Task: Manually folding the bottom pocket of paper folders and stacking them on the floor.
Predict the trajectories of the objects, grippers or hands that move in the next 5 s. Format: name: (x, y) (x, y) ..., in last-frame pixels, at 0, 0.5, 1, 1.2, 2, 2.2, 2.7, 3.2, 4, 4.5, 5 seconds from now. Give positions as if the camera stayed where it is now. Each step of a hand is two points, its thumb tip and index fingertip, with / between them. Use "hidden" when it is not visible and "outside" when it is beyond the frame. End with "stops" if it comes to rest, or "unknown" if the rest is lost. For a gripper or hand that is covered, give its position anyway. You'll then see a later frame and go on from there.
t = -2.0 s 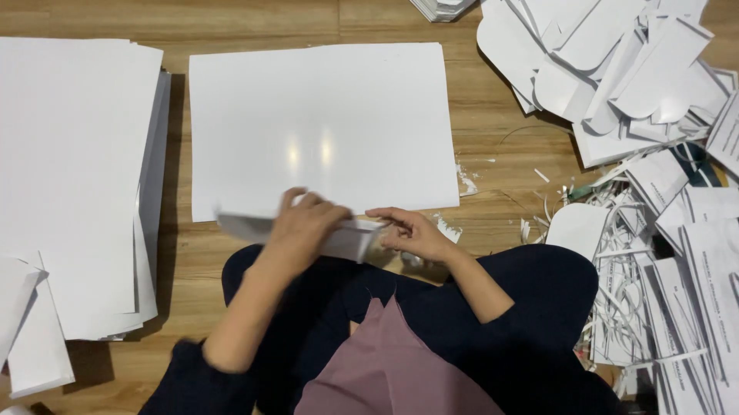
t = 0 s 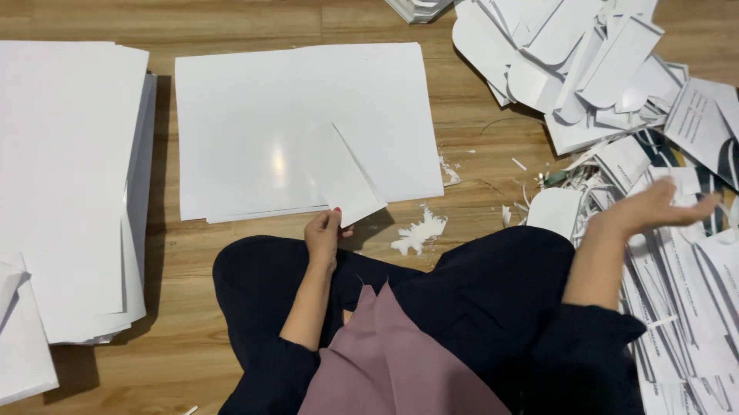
white paper pocket flap: (344, 175) (354, 183) (349, 159) (347, 162) (365, 177) (365, 178) (366, 180) (367, 179) (370, 178) (380, 172) hidden
left hand: (339, 209)/(343, 218) (309, 193)/(302, 195) (297, 183)/(297, 184) (293, 181)/(297, 182) (317, 200)/(311, 201) (319, 202)/(312, 203) (319, 202)/(313, 205) (318, 203)/(313, 204) (376, 190)/(369, 156) (388, 190)/(380, 163) (359, 179)/(335, 167)
right hand: (655, 184)/(695, 190) (413, 189)/(411, 187) (405, 175)/(408, 175) (400, 174)/(406, 175) (417, 188)/(419, 186) (420, 190)/(420, 187) (422, 192)/(421, 188) (423, 190)/(421, 187) (418, 189)/(420, 187) (409, 152)/(421, 151) (387, 193)/(415, 182)

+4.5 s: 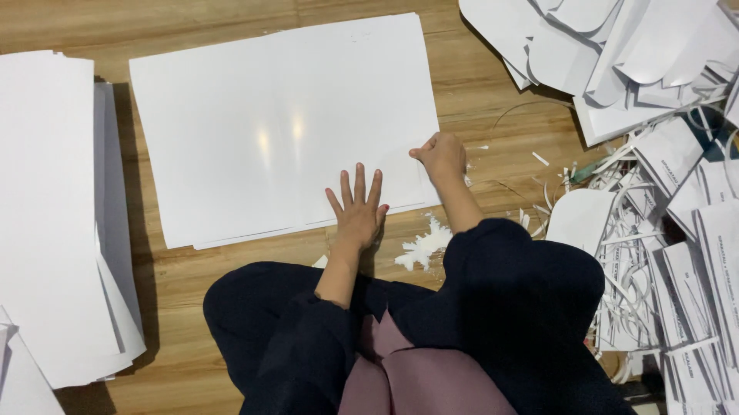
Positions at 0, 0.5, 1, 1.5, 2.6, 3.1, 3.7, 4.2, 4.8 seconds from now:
printed paper folder: (285, 130) (285, 130) (385, 126) (340, 134) (334, 125) (403, 150) hidden hidden hidden
printed paper folder: hidden hidden (225, 155) (225, 155) (225, 155) (225, 155) (225, 155) (298, 140) (305, 136)
stack of unfolded white folder sheets: (285, 135) (285, 135) (285, 135) (285, 135) (285, 135) (285, 135) (285, 135) (297, 137) (302, 133)
left hand: (388, 204)/(378, 173) (354, 197)/(327, 182) (411, 203)/(383, 183) (327, 190)/(311, 193) (321, 191)/(302, 197) (325, 199)/(308, 199) (311, 232)/(284, 199) (230, 232)/(193, 210) (237, 236)/(206, 228)
right hand: (411, 157)/(425, 155) (388, 208)/(420, 193) (494, 154)/(515, 153) (334, 256)/(325, 232) (363, 110)/(393, 75) (463, 189)/(486, 174) (537, 188)/(530, 173) (426, 194)/(443, 170) (427, 197)/(448, 177)

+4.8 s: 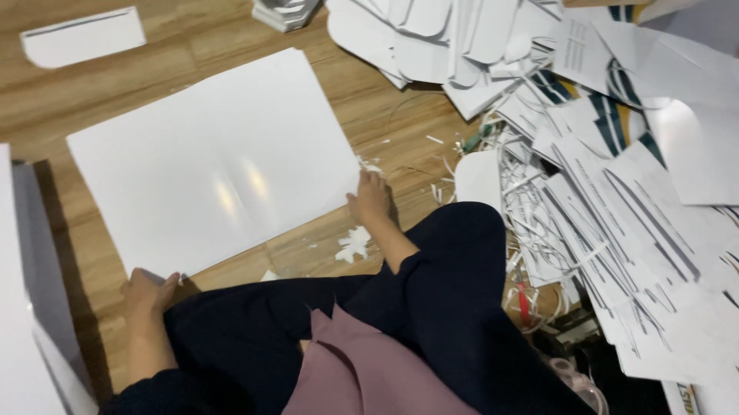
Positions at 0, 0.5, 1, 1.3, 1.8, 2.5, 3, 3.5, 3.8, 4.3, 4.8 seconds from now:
printed paper folder: (219, 165) (227, 170) (175, 130) (223, 199) (224, 175) (233, 173) stops
stack of unfolded white folder sheets: (219, 165) (233, 170) (180, 129) (226, 198) (225, 176) (234, 173) stops
white paper pocket flap: hidden hidden hidden hidden hidden hidden (186, 251) outside (149, 247) (276, 233) (206, 214)
white paper pocket flap: hidden hidden hidden hidden hidden hidden hidden (144, 284) (139, 307) stops
white paper pocket flap: hidden hidden hidden hidden hidden hidden (280, 214) (280, 214) (280, 214) (280, 214) (334, 147)
left hand: (177, 275)/(145, 276) (149, 274)/(131, 285) (122, 268)/(100, 262) (131, 282)/(83, 269) (133, 236)/(101, 240) (194, 240)/(149, 225) (205, 281)/(197, 255) outside (158, 267)/(146, 265) (236, 253)/(234, 252) (146, 261)/(155, 254)
right hand: (348, 195)/(361, 173) (356, 178)/(370, 167) (366, 161)/(371, 145) (360, 168)/(377, 156) (376, 120)/(387, 103) (430, 41)/(418, 6) (250, 278)/(210, 278) (289, 260)/(274, 231) (273, 246)/(266, 238) (307, 210)/(315, 209) (357, 166)/(360, 168)

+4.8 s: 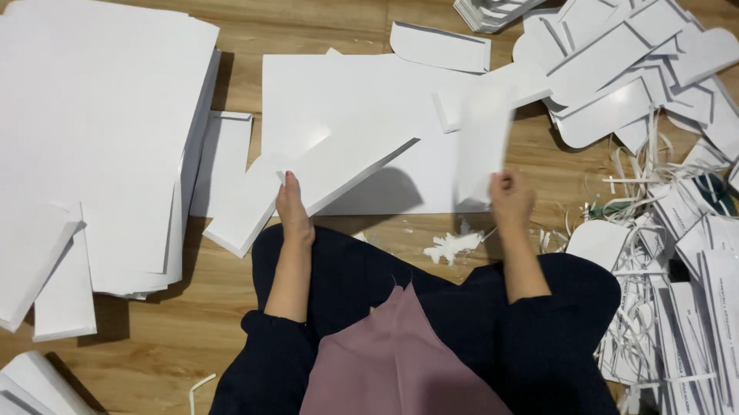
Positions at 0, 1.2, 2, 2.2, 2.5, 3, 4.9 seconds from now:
white paper pocket flap: (350, 156) (358, 146) (346, 142) (348, 136) (360, 142) (364, 146) (369, 151)
white paper pocket flap: (483, 150) (571, 185) stops
white paper pocket flap: (497, 92) (500, 109) hidden hidden hidden hidden hidden
white paper pocket flap: (440, 47) (440, 47) (440, 47) (440, 47) (431, 43) (679, 111) (679, 111)
left hand: (290, 172)/(292, 169) (359, 184)/(355, 181) (349, 174)/(344, 184) (358, 175)/(346, 186) (369, 178)/(355, 189) (375, 194)/(374, 191) (364, 210)/(362, 201)
right hand: (496, 177)/(496, 180) (496, 118)/(491, 114) (648, 52)/(651, 54) unknown

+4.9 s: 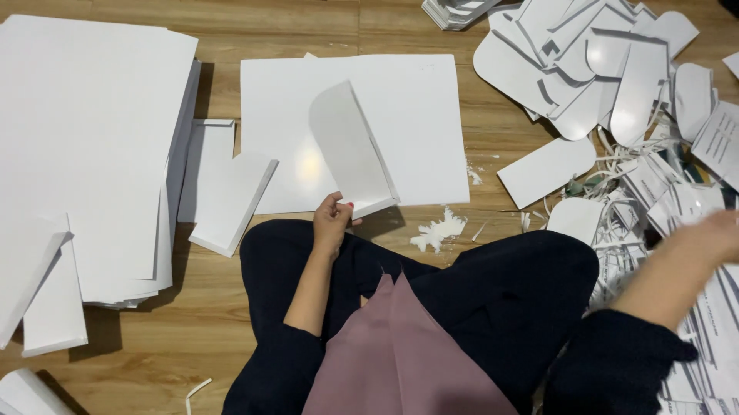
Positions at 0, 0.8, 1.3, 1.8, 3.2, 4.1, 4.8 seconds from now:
white paper pocket flap: (352, 150) (400, 167) (410, 180) (416, 189) (419, 191) (407, 184) (412, 182)
left hand: (350, 207)/(349, 198) (351, 182)/(335, 186) (362, 201)/(356, 199) (372, 206)/(365, 204) (375, 207)/(369, 203) (361, 204)/(358, 180) (424, 201)/(411, 172)
right hand: (662, 213)/(704, 197) (458, 176)/(459, 168) (462, 185)/(466, 183) (466, 197)/(470, 196) (469, 200)/(472, 200) (453, 198)/(457, 197) (450, 177)/(460, 177)

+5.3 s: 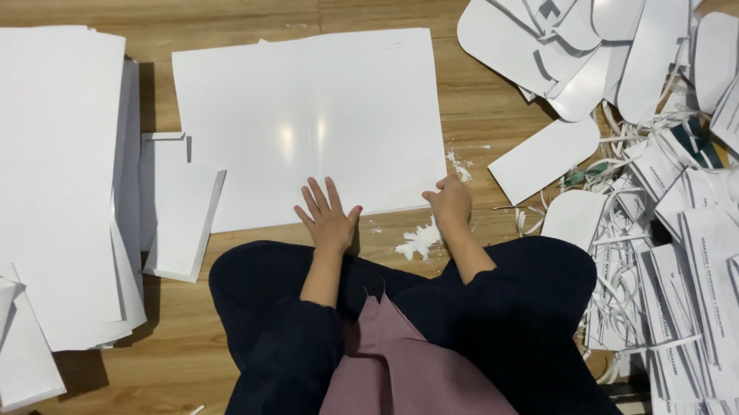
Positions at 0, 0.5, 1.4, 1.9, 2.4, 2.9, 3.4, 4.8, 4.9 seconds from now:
printed paper folder: (312, 129) (312, 129) (388, 124) (339, 121) (350, 127) (345, 125) (343, 122) (723, 86) outside
left hand: (362, 204)/(331, 178) (358, 208)/(327, 184) (421, 183)/(422, 172) (316, 194)/(302, 201) (317, 189)/(303, 191) (306, 185)/(298, 182) (315, 184)/(308, 158) (315, 227)/(302, 183) (308, 225)/(296, 182)
right hand: (425, 191)/(440, 185) (421, 193)/(444, 189) (466, 158)/(473, 154) (348, 230)/(342, 212) (373, 176)/(379, 138) (375, 172)/(380, 134) (375, 171)/(383, 133) unknown

